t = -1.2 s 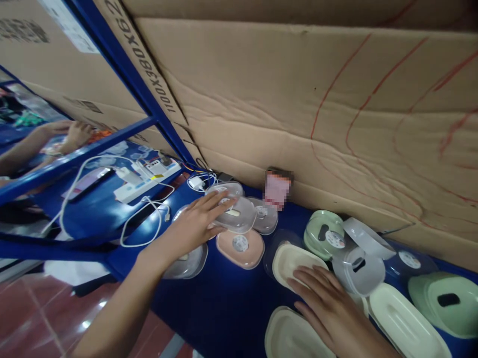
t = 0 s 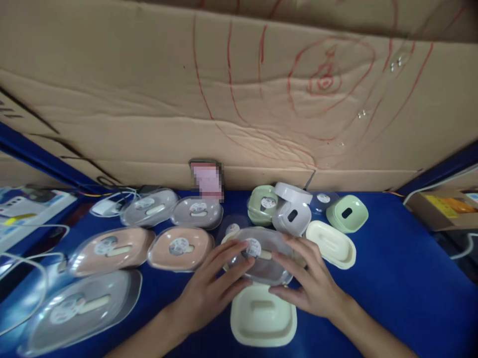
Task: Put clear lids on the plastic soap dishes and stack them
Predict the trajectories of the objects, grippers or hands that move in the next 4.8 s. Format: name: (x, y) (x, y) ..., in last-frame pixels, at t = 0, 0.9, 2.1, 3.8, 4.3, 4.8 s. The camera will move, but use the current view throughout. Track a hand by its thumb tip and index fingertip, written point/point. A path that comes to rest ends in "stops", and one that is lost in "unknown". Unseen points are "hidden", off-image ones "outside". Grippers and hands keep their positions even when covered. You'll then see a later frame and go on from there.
gray soap dish shell: (258, 259) (255, 248) (258, 255) hidden hidden (342, 209)
clear lid with sticker: (255, 251) (253, 241) (316, 200) (313, 201) stops
left hand: (244, 274)/(252, 260) (240, 263)/(243, 254) (246, 275)/(248, 271) (257, 321)/(263, 306) (256, 327)/(262, 308) (216, 291)/(230, 275)
right hand: (273, 286)/(272, 254) (274, 268)/(276, 245) (318, 216)/(332, 198) unknown

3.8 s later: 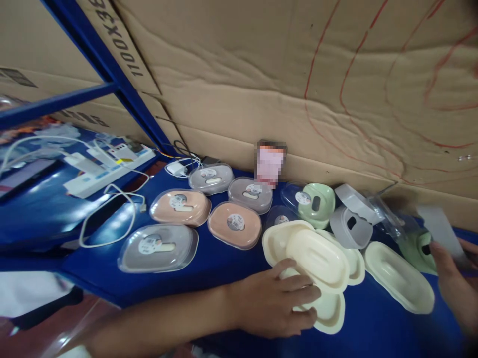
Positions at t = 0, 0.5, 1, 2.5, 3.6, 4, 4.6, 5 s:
pink soap dish shell: (235, 226) (235, 226) (235, 226) (338, 264) (361, 283) (335, 260) (337, 252) (426, 222)
clear lid with sticker: (235, 222) (235, 222) (235, 222) (289, 235) (289, 231) (285, 228) (280, 224) (280, 224)
cream soap dish tray: hidden hidden hidden (329, 258) (349, 275) (327, 262) (354, 286) (374, 304)
left hand: (306, 326)/(311, 313) (308, 333)/(312, 315) (271, 278)/(288, 268) (304, 260)/(300, 224) (297, 248)/(293, 219) (310, 295)/(304, 228) (308, 280)/(314, 241) (303, 268)/(316, 255)

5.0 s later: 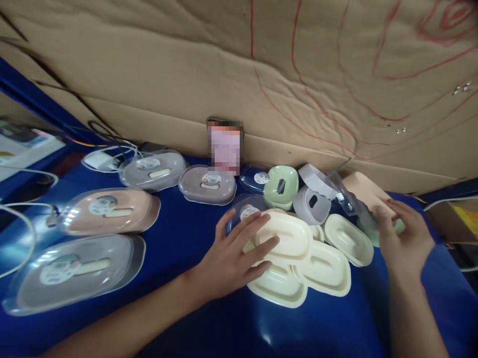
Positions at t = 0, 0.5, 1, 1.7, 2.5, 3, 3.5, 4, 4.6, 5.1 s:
pink soap dish shell: (370, 194) (382, 204) (425, 229) stops
gray soap dish shell: (76, 272) (76, 272) (130, 305) (211, 333) (259, 339) (334, 209) stops
clear lid with sticker: (66, 268) (66, 268) (121, 299) (279, 200) (259, 215) hidden hidden hidden hidden hidden
cream soap dish tray: hidden hidden hidden hidden outside (257, 254) (334, 186) (375, 351) stops
gray soap dish shell: (208, 185) (208, 185) (208, 185) (208, 185) (208, 185) (208, 185) (216, 192) (201, 202) (325, 181) (446, 167)
clear lid with sticker: (211, 179) (211, 179) (211, 179) (211, 179) (211, 179) (211, 179) (214, 186) (197, 195) (314, 157) hidden
left hand: (266, 256)/(278, 241) (238, 258)/(246, 234) (128, 327)/(136, 279) (296, 235)/(298, 203) outside/(230, 257) (238, 207)/(243, 189) (205, 210)/(211, 186) (199, 220)/(195, 192) (312, 173)/(306, 167) (344, 192)/(356, 173)
right hand: (380, 210)/(384, 201) (373, 218)/(384, 198) (249, 355)/(234, 334) outside/(206, 345) (275, 342)/(268, 332) (267, 258)/(259, 228) (336, 201)/(333, 184) (274, 237)/(262, 218) (335, 205)/(333, 181) (443, 196)/(474, 185)

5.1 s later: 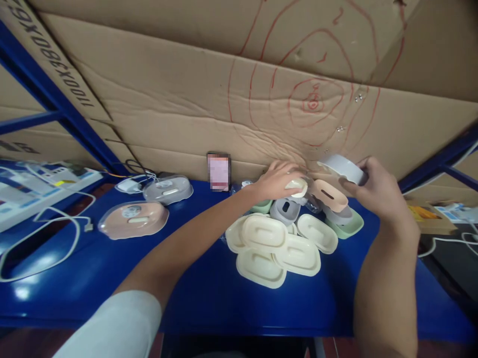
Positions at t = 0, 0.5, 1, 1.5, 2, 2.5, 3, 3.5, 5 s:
gray soap dish shell: (342, 167) (281, 176) (244, 181) (249, 179) (244, 180) stops
cream soap dish tray: hidden hidden (236, 200) (228, 206) (232, 202) (303, 183) (306, 189) (316, 201) (316, 201)
pink soap dish shell: (134, 220) (134, 220) (134, 220) (134, 220) (134, 220) (134, 220) (160, 230) (201, 241) (283, 159)
clear lid with sticker: (131, 212) (131, 212) (131, 212) (131, 212) (131, 212) (131, 212) (152, 226) (202, 213) hidden
left hand: (298, 191)/(303, 178) (286, 178)/(275, 145) (237, 206)/(230, 176) (228, 209)/(220, 201) (224, 211)/(218, 201) (216, 213)/(221, 203) (161, 243)/(160, 219) (189, 223)/(204, 206) (284, 160)/(276, 148)
right hand: (341, 183)/(354, 175) (282, 191)/(281, 176) (260, 190)/(256, 181) (257, 188)/(252, 181) (245, 208)/(238, 204) (305, 187)/(303, 182) (297, 189)/(296, 181) (223, 236)/(200, 204) (281, 183)/(286, 167)

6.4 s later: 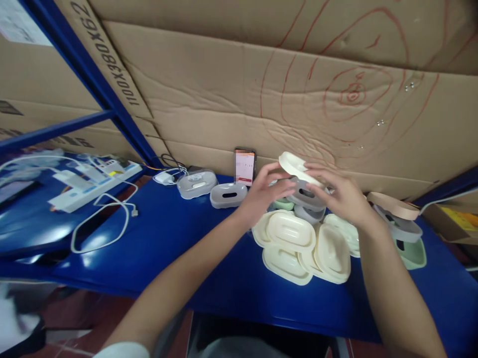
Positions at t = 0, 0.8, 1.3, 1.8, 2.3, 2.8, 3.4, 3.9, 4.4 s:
gray soap dish shell: (228, 195) (257, 188) (291, 181) (284, 181) stops
cream soap dish tray: (300, 169) (368, 198) (373, 201) stops
gray soap dish shell: (197, 184) (197, 184) (197, 184) (197, 184) (206, 191) (291, 239) (325, 218) (321, 221) (311, 210)
clear lid with sticker: (196, 179) (196, 179) (196, 179) (196, 179) (204, 186) (298, 224) (294, 182) (288, 177) (288, 177)
cream soap dish tray: hidden hidden hidden hidden hidden hidden hidden (311, 245) (277, 232)
left hand: (289, 180)/(283, 169) (247, 202)/(249, 196) (281, 191)/(291, 181) (238, 191)/(241, 188) (211, 200)/(207, 179) (313, 236)/(314, 216) (301, 194)/(309, 173) (326, 261)/(314, 197) (280, 260)/(272, 203)
right hand: (308, 186)/(302, 175) (366, 205)/(368, 196) (405, 208)/(406, 203) (405, 209)/(412, 202) (369, 204)/(373, 189) (295, 248)/(290, 248) (337, 230)/(326, 219) (319, 241)/(315, 225) (315, 236)/(312, 215)

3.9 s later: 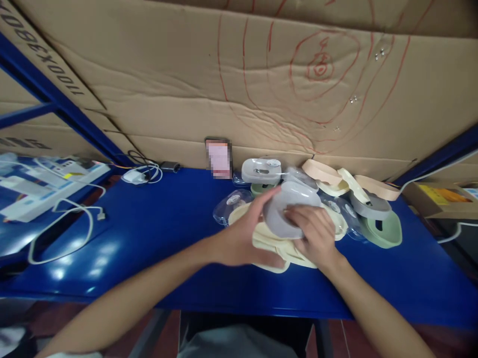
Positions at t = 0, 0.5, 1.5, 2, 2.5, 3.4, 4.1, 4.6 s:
gray soap dish shell: (291, 210) (278, 199) (293, 159) stops
cream soap dish tray: (269, 237) (238, 225) (238, 227) (285, 196) (280, 209) stops
cream soap dish tray: (271, 261) (271, 261) (271, 261) (271, 261) (263, 254) (218, 282) (239, 268) (235, 267)
left hand: (287, 252)/(281, 186) (247, 254)/(234, 195) (224, 266)/(224, 212) (231, 228)/(232, 205) (259, 294)/(265, 270) (233, 251)/(240, 231) (243, 291)/(262, 276) (230, 288)/(234, 261)
right hand: (290, 230)/(283, 214) (282, 227)/(274, 205) (262, 245)/(247, 242) (286, 219)/(285, 197) (287, 254)/(280, 237) (295, 261)/(281, 240) (315, 209)/(304, 199) unknown

